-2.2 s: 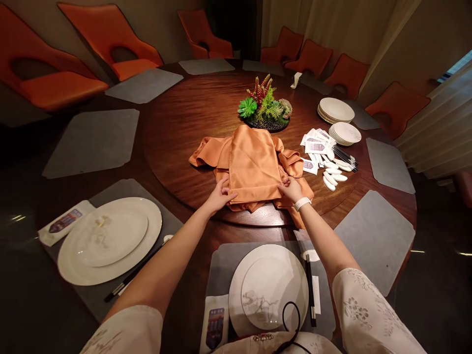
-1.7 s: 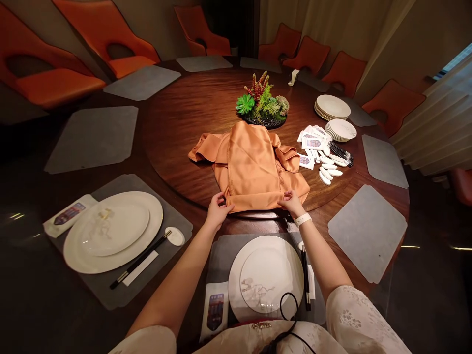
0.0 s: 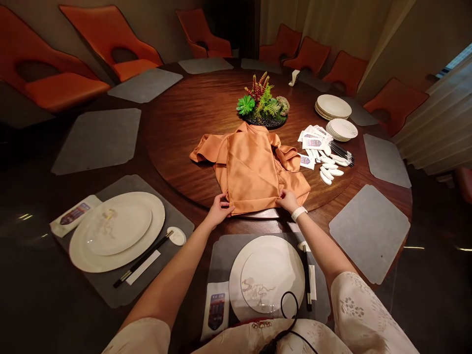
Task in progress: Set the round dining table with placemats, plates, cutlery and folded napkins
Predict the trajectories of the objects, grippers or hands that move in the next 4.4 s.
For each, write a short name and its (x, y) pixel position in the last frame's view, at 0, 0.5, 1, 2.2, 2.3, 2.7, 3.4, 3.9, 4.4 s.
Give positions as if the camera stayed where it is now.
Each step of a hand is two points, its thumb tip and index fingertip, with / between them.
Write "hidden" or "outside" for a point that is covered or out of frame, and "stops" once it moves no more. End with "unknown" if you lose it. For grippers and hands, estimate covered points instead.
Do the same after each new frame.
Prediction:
orange cloth napkin: (252, 175) (251, 178) (252, 194) (247, 192) (248, 194) (252, 212) (251, 206) stops
left hand: (235, 206)/(226, 195) (230, 209)/(230, 194) (230, 229)/(233, 226) (223, 218)/(225, 203) (223, 218)/(225, 207) (229, 236)/(234, 230) (237, 222)/(240, 221) (242, 224)/(244, 220) (238, 222)/(243, 217)
right hand: (278, 201)/(281, 198) (279, 203)/(273, 194) (278, 218)/(273, 220) (275, 209)/(270, 204) (275, 210)/(272, 210) (279, 225)/(275, 224) (269, 213)/(269, 214) (270, 217)/(268, 216) (266, 217)/(267, 214)

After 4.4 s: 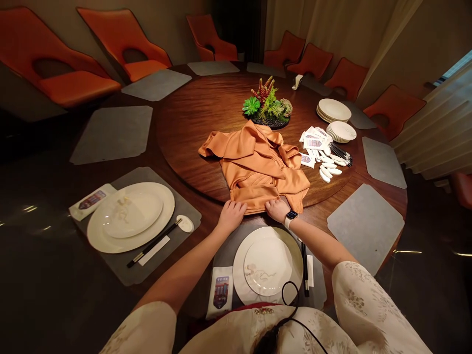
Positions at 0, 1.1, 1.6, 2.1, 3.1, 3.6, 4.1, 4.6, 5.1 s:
orange cloth napkin: (253, 201) (275, 242) (274, 239) (258, 212) (259, 183) (245, 176) (246, 179) (245, 177) (242, 170)
left hand: (242, 212)/(247, 208) (245, 235)/(254, 240) (245, 239)/(249, 231) (243, 187)/(242, 187) (251, 182)/(258, 175) unknown
right hand: (268, 208)/(269, 207) (280, 233)/(285, 223) (284, 224)/(294, 223) (279, 204)/(268, 195) (264, 176)/(259, 176) (249, 170)/(254, 173) (254, 171)/(257, 176) (251, 171)/(249, 161) (252, 166)/(251, 163)

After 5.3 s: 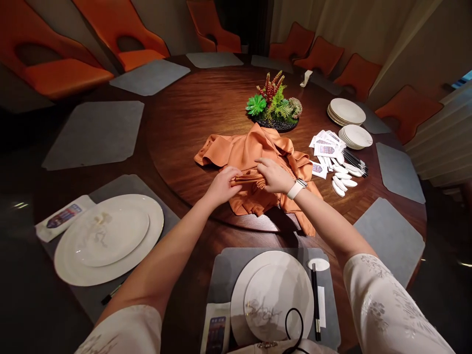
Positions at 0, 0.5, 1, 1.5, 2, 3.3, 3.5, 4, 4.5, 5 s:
orange cloth napkin: (249, 184) (260, 197) (259, 200) (261, 198) (254, 194) (255, 197) (256, 198) (260, 192) (261, 194) (257, 197)
left hand: (239, 184)/(243, 180) (256, 217)/(263, 213) (263, 192)/(258, 175) (258, 193)/(257, 176) (262, 175)/(251, 168) (257, 181)/(249, 169) (258, 184)/(250, 172) (265, 198)/(265, 192) (262, 193)/(267, 190) (256, 207)/(254, 194)
right hand: (264, 182)/(255, 172) (269, 202)/(263, 199) (271, 200)/(261, 190) (270, 200)/(267, 184) (261, 196)/(250, 196) (264, 197)/(257, 191) (265, 200)/(260, 195) (266, 198)/(261, 182) (267, 197)/(260, 183) (267, 196)/(260, 188)

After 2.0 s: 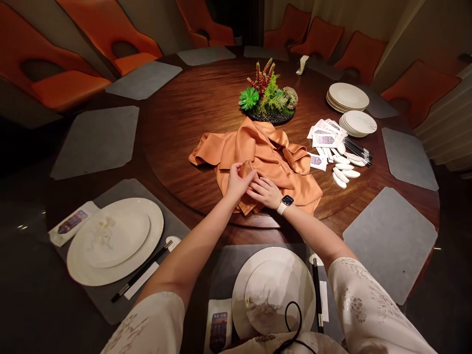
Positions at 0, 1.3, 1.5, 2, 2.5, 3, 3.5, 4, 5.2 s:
left hand: (254, 171)/(244, 165) (250, 178)/(242, 166) (252, 180)/(243, 169) (260, 195)/(259, 188) (257, 190)/(261, 187) (251, 204)/(248, 191) (242, 207)/(251, 203) (243, 193)/(245, 193) (246, 188)/(241, 188)
right hand: (255, 193)/(244, 193) (260, 194)/(253, 188) (262, 196)/(255, 192) (262, 195)/(256, 179) (263, 193)/(255, 179) (262, 192)/(255, 185) (256, 205)/(255, 193) (262, 201)/(254, 192) (258, 205)/(250, 197)

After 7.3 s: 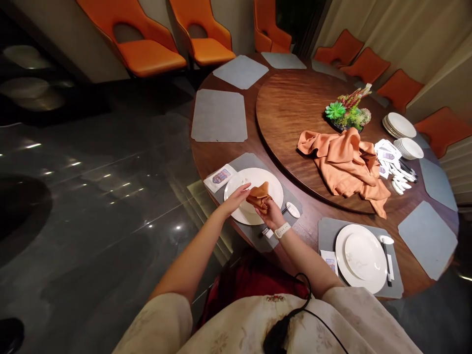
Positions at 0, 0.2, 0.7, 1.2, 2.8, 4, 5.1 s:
left hand: (252, 190)/(253, 183) (260, 184)/(262, 186) (250, 171)/(250, 172) (244, 168)/(244, 173) unknown

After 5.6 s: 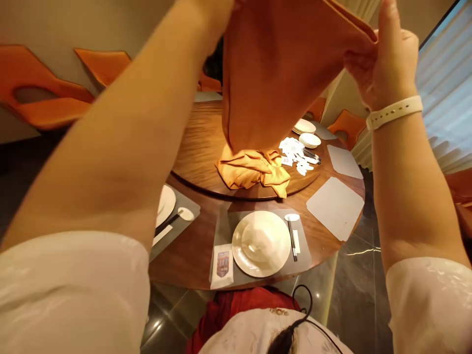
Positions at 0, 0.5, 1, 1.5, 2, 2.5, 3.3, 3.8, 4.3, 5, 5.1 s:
orange cloth napkin: (277, 69) (254, 160) (255, 159) (254, 166) (253, 165) (254, 163) (254, 176) (251, 182) (249, 179) (251, 188) (251, 187)
left hand: outside (244, 173)/(238, 166) (243, 182)/(241, 175) (240, 194)/(242, 194) (241, 186)/(232, 180) (237, 182)/(240, 175) (242, 190)/(232, 187) (242, 198)/(224, 194) (239, 196)/(231, 184) (236, 202)/(236, 198) (237, 196)/(234, 191)
right hand: (375, 6)/(372, 38) (274, 178)/(274, 172) (278, 181)/(273, 174) (275, 192)/(273, 193) (272, 183)/(276, 181) (274, 179)/(272, 179) (274, 187)/(276, 184) (273, 187)/(274, 182) (272, 185)/(266, 179) (272, 194)/(270, 192) (271, 190)/(272, 190)

